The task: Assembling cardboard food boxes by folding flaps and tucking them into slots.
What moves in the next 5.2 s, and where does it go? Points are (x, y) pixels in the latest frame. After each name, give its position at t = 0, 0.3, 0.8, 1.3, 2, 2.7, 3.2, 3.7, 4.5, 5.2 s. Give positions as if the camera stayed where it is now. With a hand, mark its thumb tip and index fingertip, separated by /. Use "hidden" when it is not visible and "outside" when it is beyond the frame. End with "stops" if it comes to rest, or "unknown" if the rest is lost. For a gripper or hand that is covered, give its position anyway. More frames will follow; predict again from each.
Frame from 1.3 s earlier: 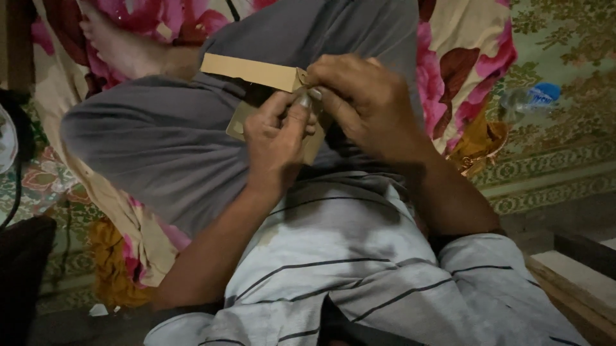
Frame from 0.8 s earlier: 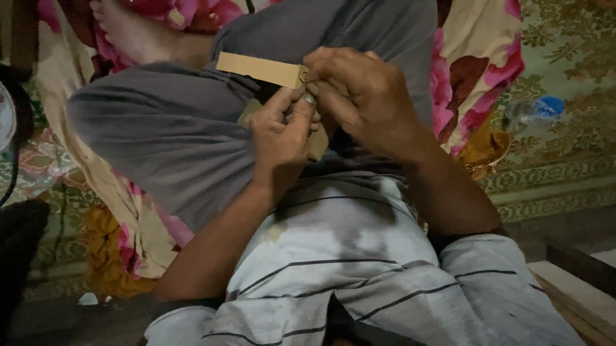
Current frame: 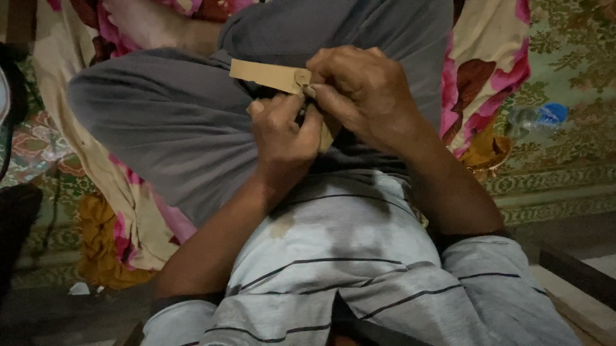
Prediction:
brown cardboard food box: (291, 98) (287, 101) (284, 104) stops
left hand: (316, 111)/(313, 120) (313, 110)/(312, 108) (294, 110)/(294, 112) (290, 117)/(294, 107) (283, 115)/(288, 118) (290, 114)/(291, 109) (287, 115)/(291, 111) (289, 113)/(291, 108) (280, 107)/(288, 105) (278, 113)/(285, 108)
right hand: (314, 91)/(319, 84) (314, 102)/(309, 79) (310, 98)/(311, 88) (310, 99)/(310, 88) (294, 97)/(299, 94) (306, 96)/(314, 94) (304, 95)/(309, 93) (296, 98)/(302, 97) (300, 93)/(301, 91) (306, 103)/(297, 90)

